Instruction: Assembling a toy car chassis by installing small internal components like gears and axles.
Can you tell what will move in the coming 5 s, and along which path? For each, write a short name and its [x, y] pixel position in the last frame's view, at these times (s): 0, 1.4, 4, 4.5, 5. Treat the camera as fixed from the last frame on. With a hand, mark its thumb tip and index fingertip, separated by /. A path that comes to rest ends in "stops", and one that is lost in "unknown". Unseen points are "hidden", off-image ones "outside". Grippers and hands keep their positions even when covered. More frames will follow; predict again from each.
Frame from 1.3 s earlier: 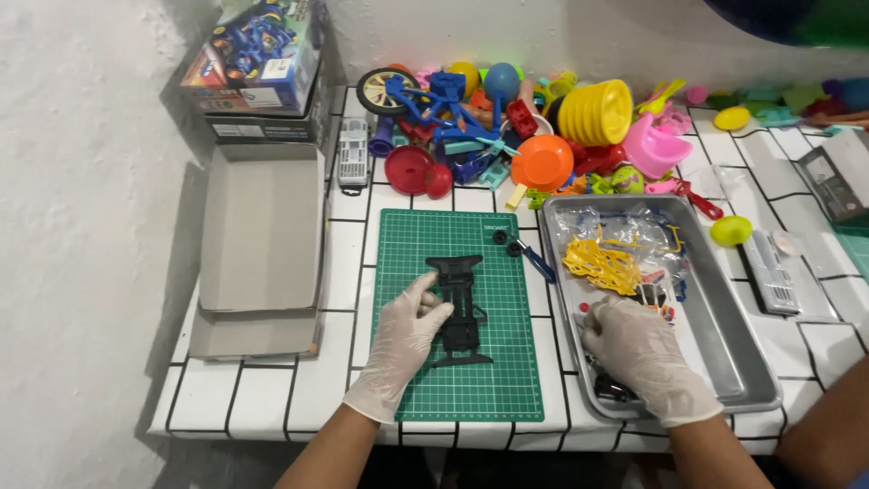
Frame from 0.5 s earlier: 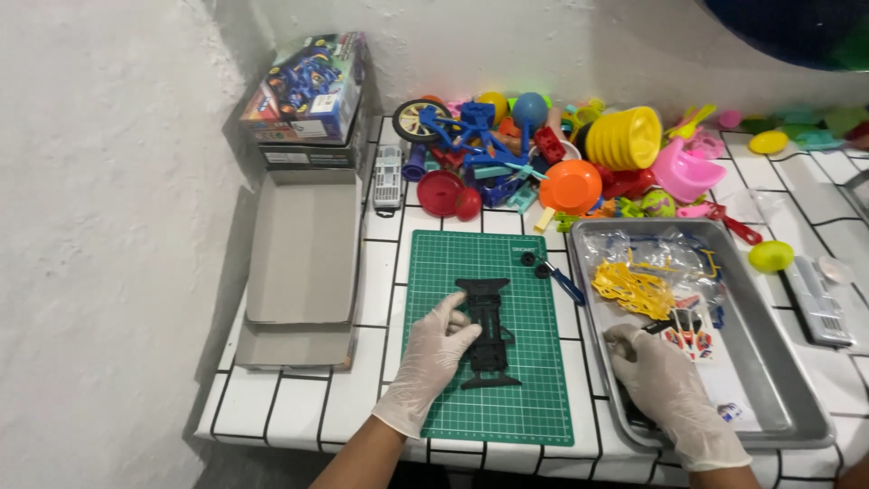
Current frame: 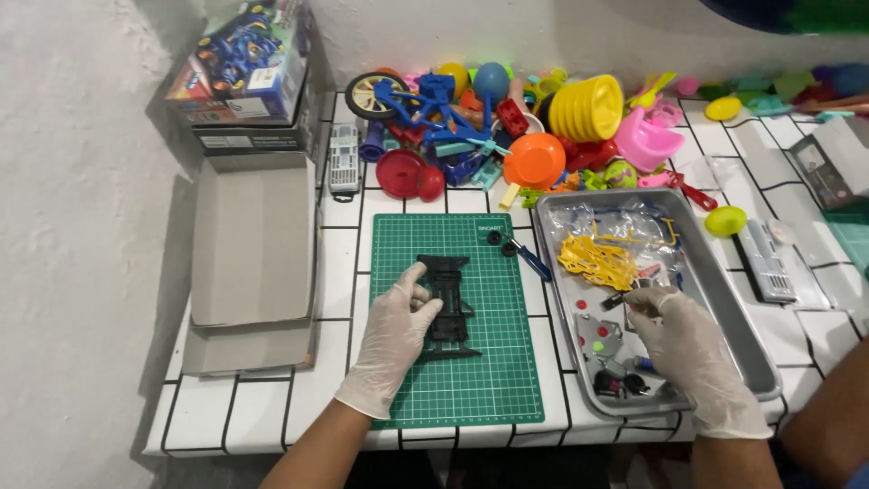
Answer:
left hand: [437, 302]/[423, 261] [425, 264]/[432, 252] unknown
right hand: [629, 315]/[626, 298] [587, 364]/[594, 355] [501, 273]/[499, 265] [505, 273]/[505, 267] [508, 274]/[506, 270]

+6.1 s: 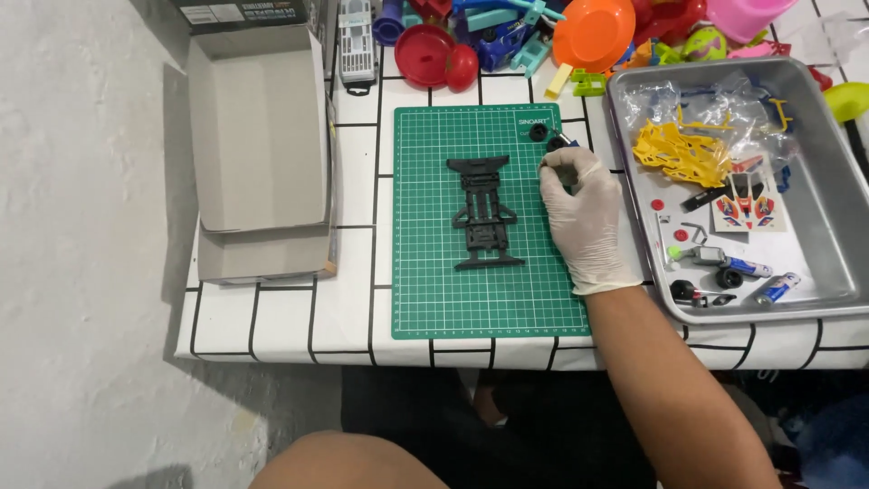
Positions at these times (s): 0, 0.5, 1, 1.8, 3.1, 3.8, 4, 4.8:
black toy car chassis: [483, 213] [483, 213] [472, 209] [475, 195] stops
tiny metal part: hidden [532, 167] [497, 147] [487, 154] hidden hidden hidden hidden
right hand: [545, 172]/[544, 162] [533, 170]/[535, 156] [500, 157]/[500, 142] [489, 158]/[490, 149] [487, 168]/[487, 163] [491, 165]/[489, 162] [490, 166]/[489, 163] [491, 157]/[489, 153]

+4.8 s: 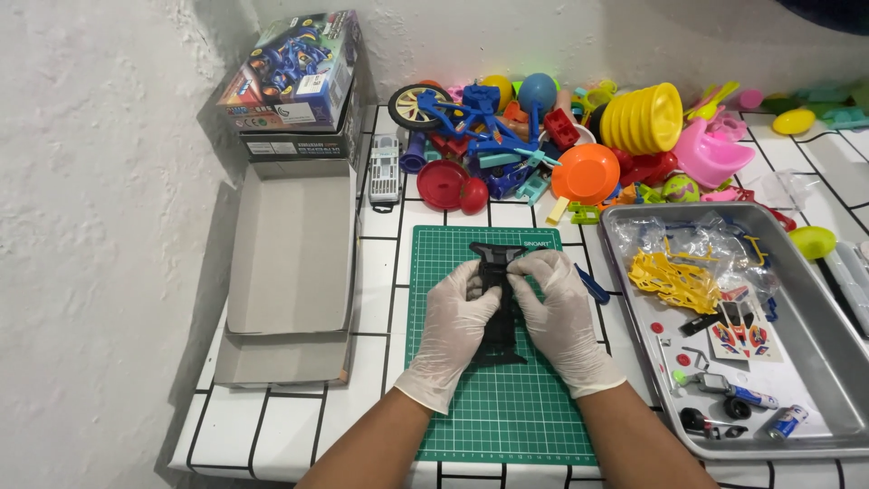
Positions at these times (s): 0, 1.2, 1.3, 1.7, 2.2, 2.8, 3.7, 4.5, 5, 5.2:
right hand: [512, 273]/[511, 270] [518, 272]/[519, 265] [511, 273]/[513, 265] [510, 272]/[511, 265] [509, 274]/[510, 267] [514, 276]/[512, 271] [513, 278]/[511, 274] [517, 282]/[514, 269] [534, 277]/[526, 263] [553, 278]/[556, 279]

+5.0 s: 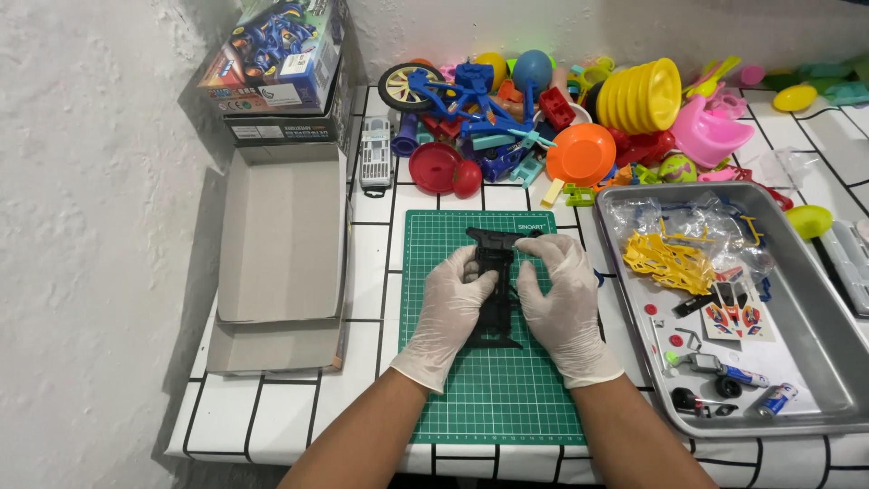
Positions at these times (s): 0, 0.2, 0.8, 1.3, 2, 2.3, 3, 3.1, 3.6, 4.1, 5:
tiny metal part: hidden hidden hidden hidden hidden hidden [623, 323] [603, 321] [516, 253] hidden hidden
left hand: [506, 272]/[500, 252] [507, 273]/[500, 248] [500, 274]/[495, 245] [501, 274]/[502, 253] [491, 266]/[480, 247] [491, 266]/[479, 246] [482, 263]/[480, 248] [481, 264]/[483, 251] [490, 266]/[494, 249] [486, 266]/[494, 252] [487, 262]/[488, 257]
right hand: [526, 262]/[518, 247] [545, 263]/[548, 263] [721, 328]/[715, 330] [704, 366]/[707, 342] [686, 373]/[681, 357] [684, 370]/[683, 357] [626, 334]/[629, 325] [603, 326]/[613, 309] [521, 258]/[523, 245] [505, 266]/[500, 257] [502, 272]/[496, 268]

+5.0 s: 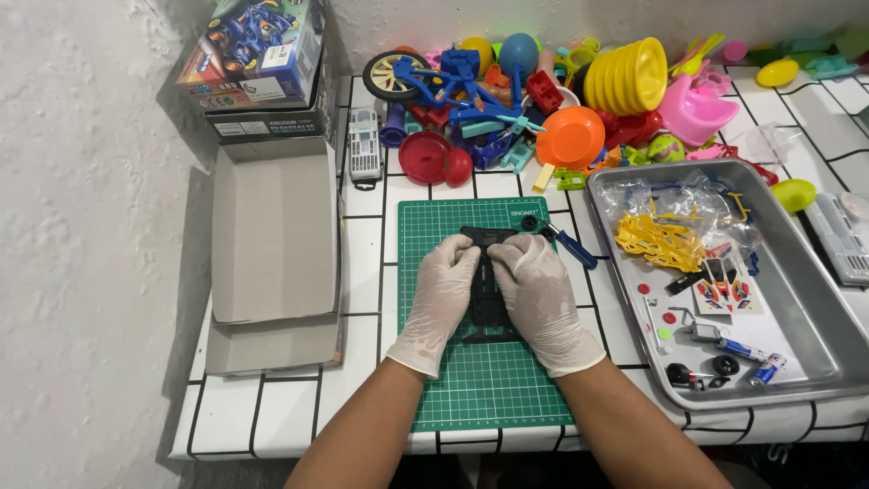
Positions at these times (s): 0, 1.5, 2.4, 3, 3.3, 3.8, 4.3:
right hand: [496, 260]/[490, 256] [494, 259]/[506, 231] [497, 252]/[507, 234] stops

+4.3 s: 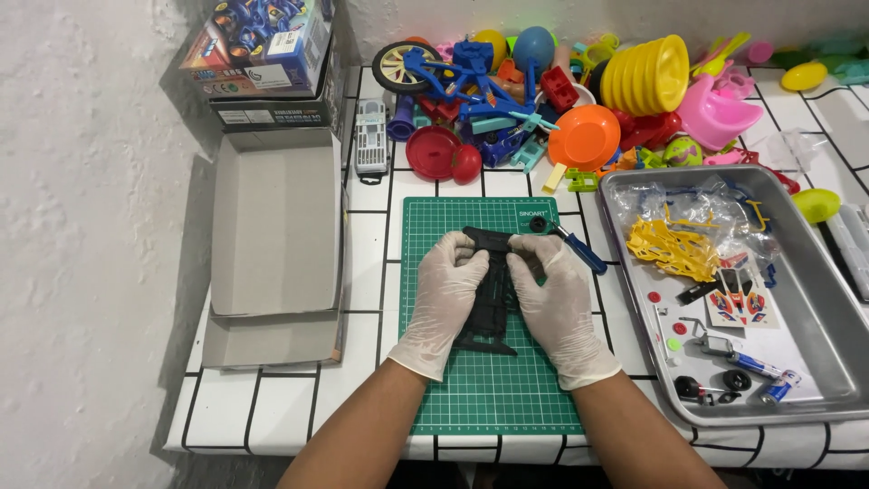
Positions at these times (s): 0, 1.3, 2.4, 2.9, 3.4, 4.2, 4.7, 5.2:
left hand: [490, 253]/[482, 247] [494, 255]/[486, 246] [496, 252]/[494, 238] [484, 252]/[487, 247] [486, 253]/[487, 247] [491, 257]/[485, 251] [493, 253]/[489, 245] [509, 269]/[509, 255]
right hand: [510, 255]/[512, 240] [506, 260]/[504, 256] [514, 258]/[511, 251] [529, 254]/[530, 231] [505, 262]/[521, 218] [506, 265]/[519, 223] [514, 260]/[518, 223] [514, 264]/[520, 225]

